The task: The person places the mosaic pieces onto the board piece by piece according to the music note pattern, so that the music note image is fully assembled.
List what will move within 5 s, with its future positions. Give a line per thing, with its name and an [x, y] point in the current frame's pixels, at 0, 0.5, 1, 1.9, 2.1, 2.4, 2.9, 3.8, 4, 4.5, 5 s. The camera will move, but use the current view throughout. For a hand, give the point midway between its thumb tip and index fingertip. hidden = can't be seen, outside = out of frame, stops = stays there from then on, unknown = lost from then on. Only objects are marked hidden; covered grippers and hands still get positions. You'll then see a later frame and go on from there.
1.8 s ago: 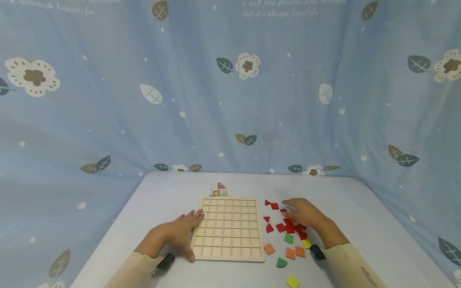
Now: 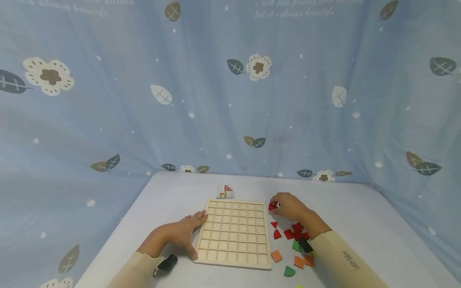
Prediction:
red square tile: [272, 206] [256, 205] [242, 205] [235, 205] stops
red triangle tile: hidden hidden hidden hidden hidden hidden hidden [274, 206] [274, 204] [273, 203] [265, 201]
right hand: [271, 211] [253, 208] [239, 210] [233, 209] [232, 209] [233, 208] [241, 203] [271, 208] [271, 210] [269, 208] [261, 206]

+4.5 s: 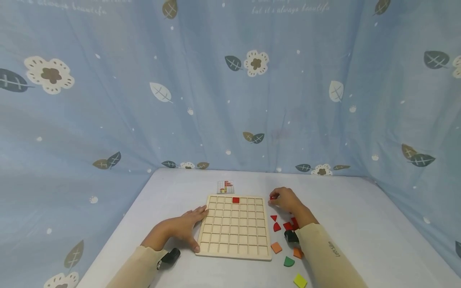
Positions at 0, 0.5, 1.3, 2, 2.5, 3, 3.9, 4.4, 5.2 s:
red triangle tile: [272, 197] [265, 195] [249, 195] [244, 199] stops
right hand: [269, 202] [261, 200] [245, 201] [240, 203] [240, 201] [240, 202] [266, 201] [285, 206] [301, 219]

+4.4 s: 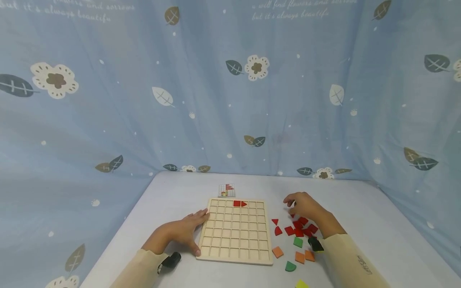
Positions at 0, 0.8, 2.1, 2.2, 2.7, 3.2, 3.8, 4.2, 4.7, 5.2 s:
red square tile: [303, 220] [302, 221] [266, 210] [261, 209] [245, 211] [238, 209] stops
right hand: [286, 210] [302, 223] [264, 213] [260, 214] [243, 214] [236, 212] [234, 213] [233, 214] [238, 213] [261, 214]

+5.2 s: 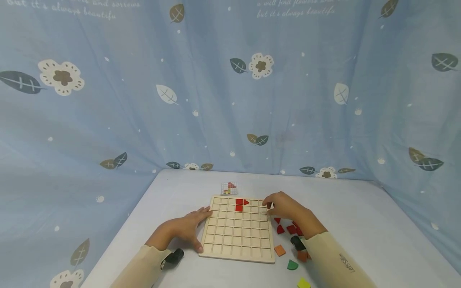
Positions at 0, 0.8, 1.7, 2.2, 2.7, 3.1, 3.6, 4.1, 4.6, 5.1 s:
red square tile: hidden [298, 224] [289, 215] [268, 210] [253, 209] [248, 208] stops
right hand: [264, 212] [294, 223] [288, 220] [267, 214] [252, 213] [246, 211] [244, 212] [244, 213] [246, 210] [261, 213]

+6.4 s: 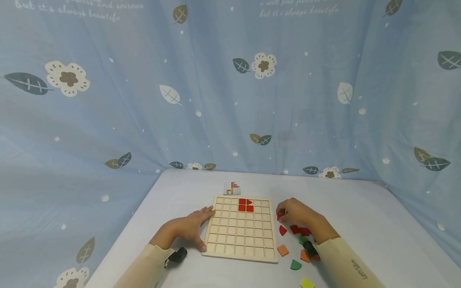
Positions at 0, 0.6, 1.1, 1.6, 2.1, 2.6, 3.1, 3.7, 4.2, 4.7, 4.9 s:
red triangle tile: [279, 217] [268, 212] [260, 210] [257, 208] stops
right hand: [277, 221] [266, 215] [258, 212] [255, 211] [254, 210] [254, 210] [260, 211] [282, 219] [293, 233] stops

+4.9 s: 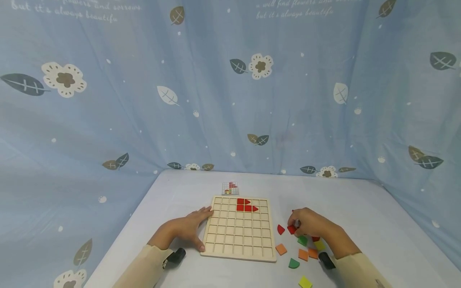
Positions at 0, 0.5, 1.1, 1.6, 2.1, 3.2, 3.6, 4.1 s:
red square tile: [292, 229] [287, 224] [261, 216] [246, 214] [240, 214] stops
right hand: [292, 235] [286, 229] [259, 221] [244, 219] [238, 218] [237, 219] [252, 218] [282, 222]

